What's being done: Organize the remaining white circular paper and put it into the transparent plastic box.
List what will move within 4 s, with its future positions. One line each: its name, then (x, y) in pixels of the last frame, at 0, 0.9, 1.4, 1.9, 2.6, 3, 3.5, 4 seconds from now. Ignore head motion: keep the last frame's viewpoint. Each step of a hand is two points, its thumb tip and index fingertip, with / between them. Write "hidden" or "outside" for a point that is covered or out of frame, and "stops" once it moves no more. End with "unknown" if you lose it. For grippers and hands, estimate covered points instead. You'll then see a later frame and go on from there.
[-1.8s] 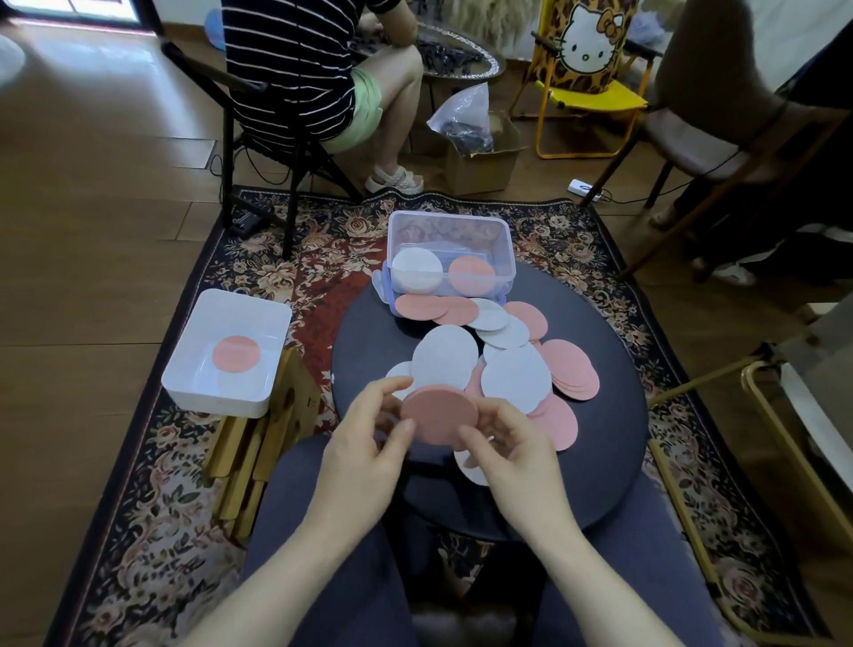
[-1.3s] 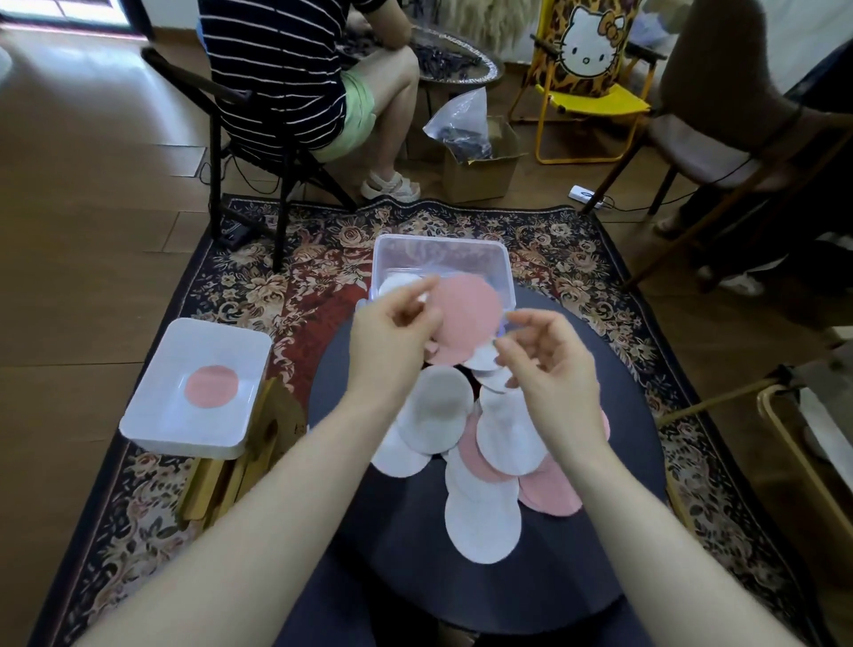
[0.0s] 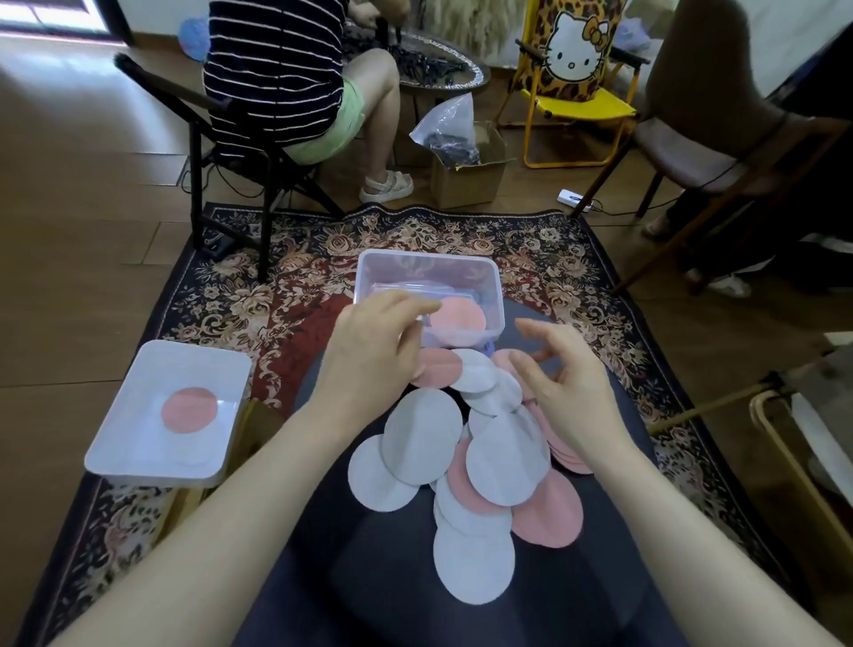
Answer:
stack of white paper circles: (508, 458) (510, 492) (433, 555) (432, 544) (432, 545) (439, 545) (437, 541) (431, 538)
left hand: (412, 321)/(433, 307) (451, 526)/(462, 487) (430, 565)/(427, 506) (422, 534)/(421, 486) (420, 533)/(423, 487) (433, 542)/(428, 494) (429, 539)/(426, 490) (422, 535)/(416, 488)
right hand: (515, 352)/(513, 319) (523, 512)/(524, 501) (534, 509)/(512, 494) (501, 487)/(513, 447) (555, 486)/(548, 503) (500, 501)/(489, 481) (489, 503)/(509, 476) (508, 522)/(517, 490)

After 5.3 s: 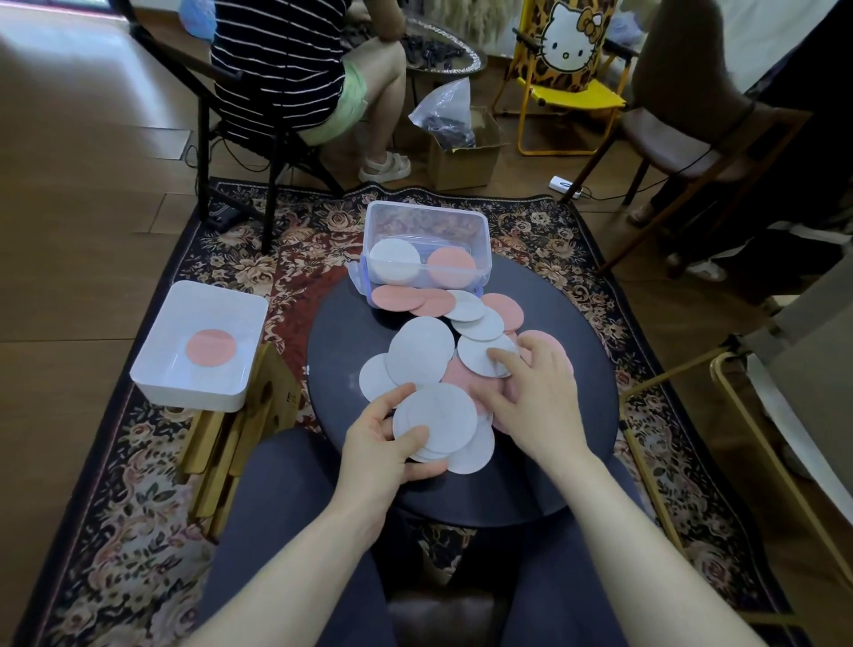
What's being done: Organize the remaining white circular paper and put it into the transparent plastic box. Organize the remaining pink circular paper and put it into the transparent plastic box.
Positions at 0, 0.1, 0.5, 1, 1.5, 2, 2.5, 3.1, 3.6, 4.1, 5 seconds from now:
stack of white paper circles: (436, 420) (437, 421) (442, 418) (444, 418) (462, 420) (473, 435) (467, 433) (455, 395) (435, 223) (396, 259) (400, 259)
left hand: (428, 432)/(422, 389) (430, 431)/(422, 387) (435, 423)/(426, 387) (436, 423)/(427, 389) (446, 427)/(444, 408) (443, 440)/(478, 419) (434, 442)/(473, 416) (432, 402)/(457, 378) (382, 288)/(362, 244) (374, 305)/(366, 247) (393, 314)/(385, 326)
right hand: (478, 385)/(492, 350) (478, 394)/(492, 363) (479, 396)/(500, 366) (555, 369)/(550, 378) (491, 414)/(489, 405) (487, 449)/(476, 423) (494, 448)/(478, 416) (475, 411)/(467, 386) (461, 233)/(462, 217) (430, 256)/(418, 258) (435, 314)/(456, 310)

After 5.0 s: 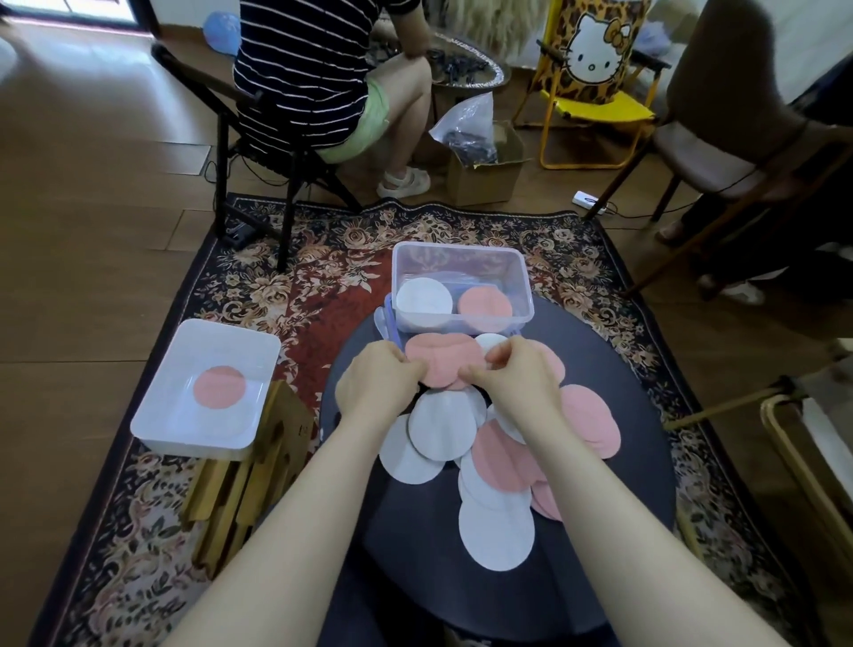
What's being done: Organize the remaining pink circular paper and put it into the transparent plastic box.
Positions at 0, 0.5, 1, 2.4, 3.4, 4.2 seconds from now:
stack of pink paper circles: (444, 359) (469, 397) (482, 482) (467, 489) stops
left hand: (417, 366)/(408, 380) (424, 417)/(422, 379) (448, 494)/(457, 467) (460, 495)/(457, 473) (470, 508)/(455, 467) (468, 506)/(450, 455)
right hand: (463, 368)/(487, 363) (538, 395)/(531, 396) (541, 484)/(539, 486) (562, 495)/(570, 516) (545, 488)/(559, 500) (548, 478)/(562, 465)

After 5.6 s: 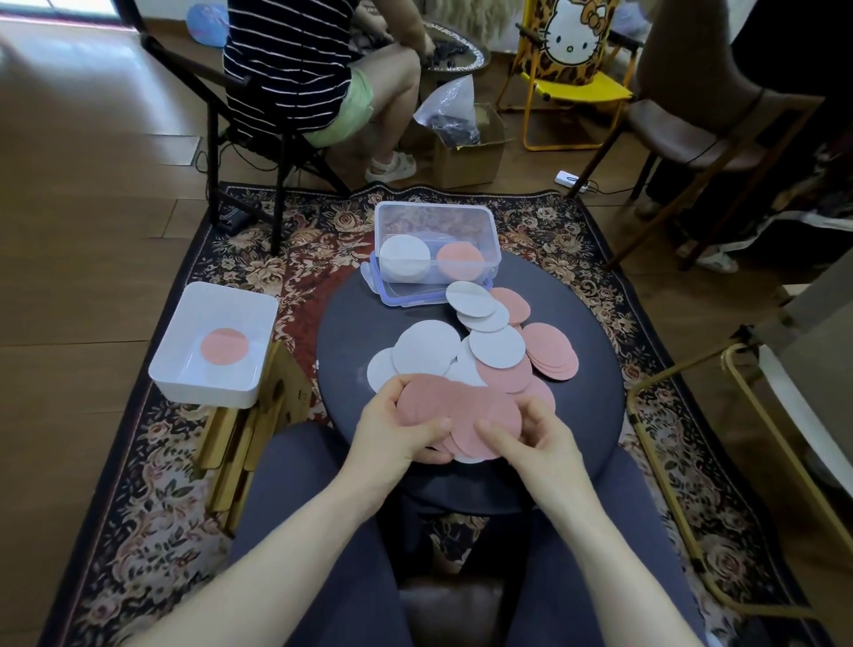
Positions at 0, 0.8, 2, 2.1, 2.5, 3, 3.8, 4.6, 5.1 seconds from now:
stack of pink paper circles: (460, 416) (480, 434) (453, 230) (459, 224) (463, 252) (462, 259) stops
stack of pink paper circles: (549, 351) (549, 351) (549, 351) (549, 351) (549, 351) (549, 351) (549, 357) (574, 397) (492, 449)
left hand: (451, 423)/(439, 387) (460, 444)/(466, 422) (428, 232)/(441, 195) (435, 221)/(447, 195) (453, 237)/(459, 236) (454, 232)/(464, 209) (457, 423)/(439, 369) (481, 418)/(498, 396) (499, 448)/(494, 391)
right hand: (478, 423)/(486, 407) (483, 446)/(483, 431) (501, 261)/(507, 246) (496, 253)/(502, 232) (486, 261)/(485, 240) (513, 262)/(515, 241) (533, 359)/(560, 331) (597, 389)/(595, 390) (526, 422)/(521, 416)

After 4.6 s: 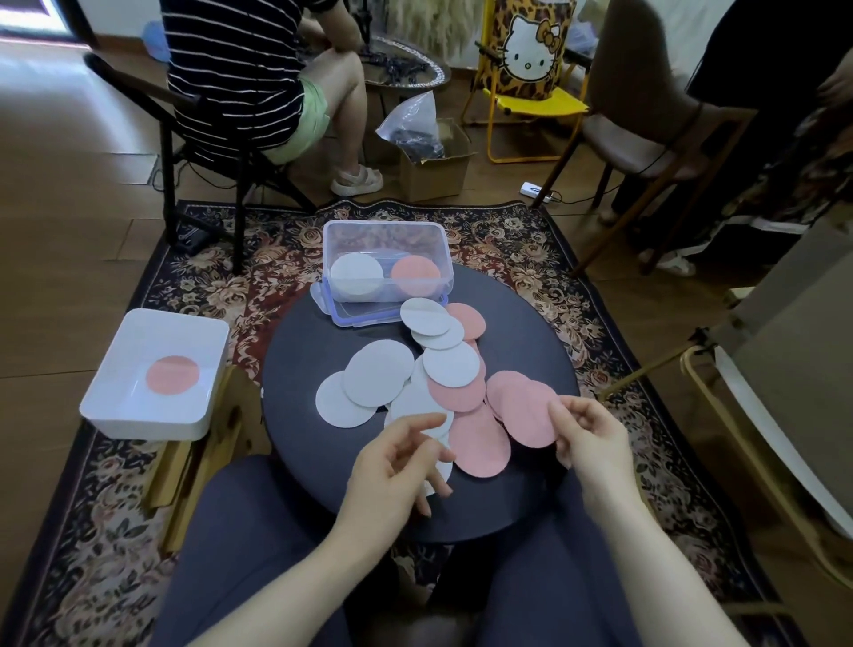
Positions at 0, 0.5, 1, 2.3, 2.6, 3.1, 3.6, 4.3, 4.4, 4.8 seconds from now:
stack of pink paper circles: (529, 412) (443, 474) (425, 455) (431, 455) (424, 451) (426, 449) (426, 447) (439, 447) stops
left hand: (430, 442)/(447, 418) (450, 472)/(445, 412) (428, 460)/(426, 409) (436, 461)/(428, 410) (423, 463)/(423, 406) (422, 470)/(426, 405) (429, 463)/(425, 404) stops
right hand: (551, 403)/(549, 404) (479, 442)/(473, 437) (503, 408)/(532, 373) (464, 458)/(463, 435) (475, 447)/(500, 412) (497, 453)/(515, 433) (530, 431)/(535, 429) (475, 448)/(486, 448) (469, 450)/(480, 451) (471, 449)/(478, 450)

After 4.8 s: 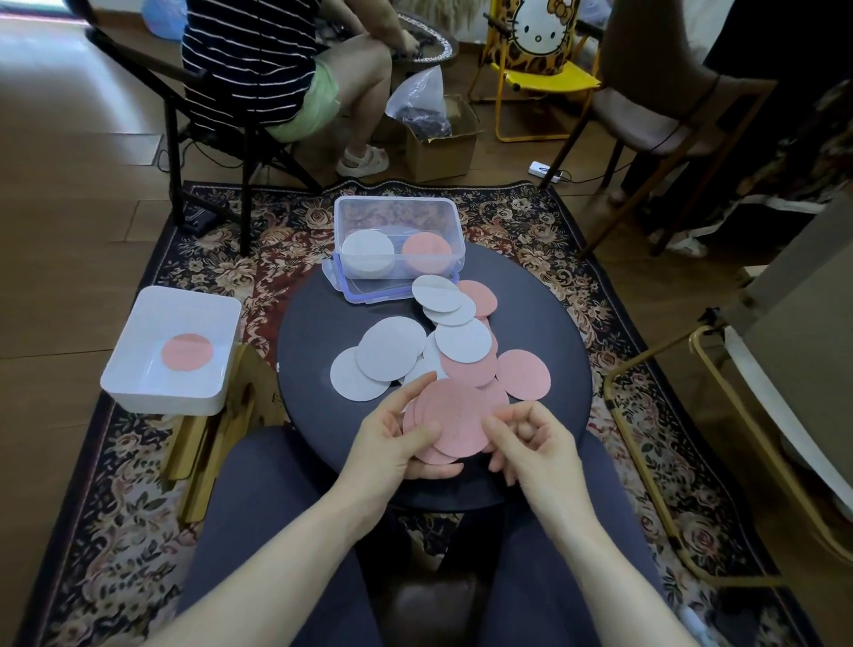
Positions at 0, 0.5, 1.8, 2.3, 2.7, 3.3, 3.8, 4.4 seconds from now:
stack of pink paper circles: (450, 420) (447, 419) (462, 422) (456, 418) (447, 427) (451, 425) (450, 334) (425, 221)
left hand: (443, 429)/(441, 377) (439, 433)/(437, 377) (447, 429)/(439, 379) (432, 435)/(458, 386) (431, 439)/(458, 409) (434, 433)/(463, 400) (446, 361)/(433, 295) (403, 220)/(412, 195)
right hand: (484, 420)/(491, 421) (531, 378)/(548, 351) (494, 415)/(495, 418) (462, 430)/(460, 419) (448, 441)/(450, 428) (454, 437)/(448, 422) (460, 347)/(470, 325) (466, 246)/(461, 230)

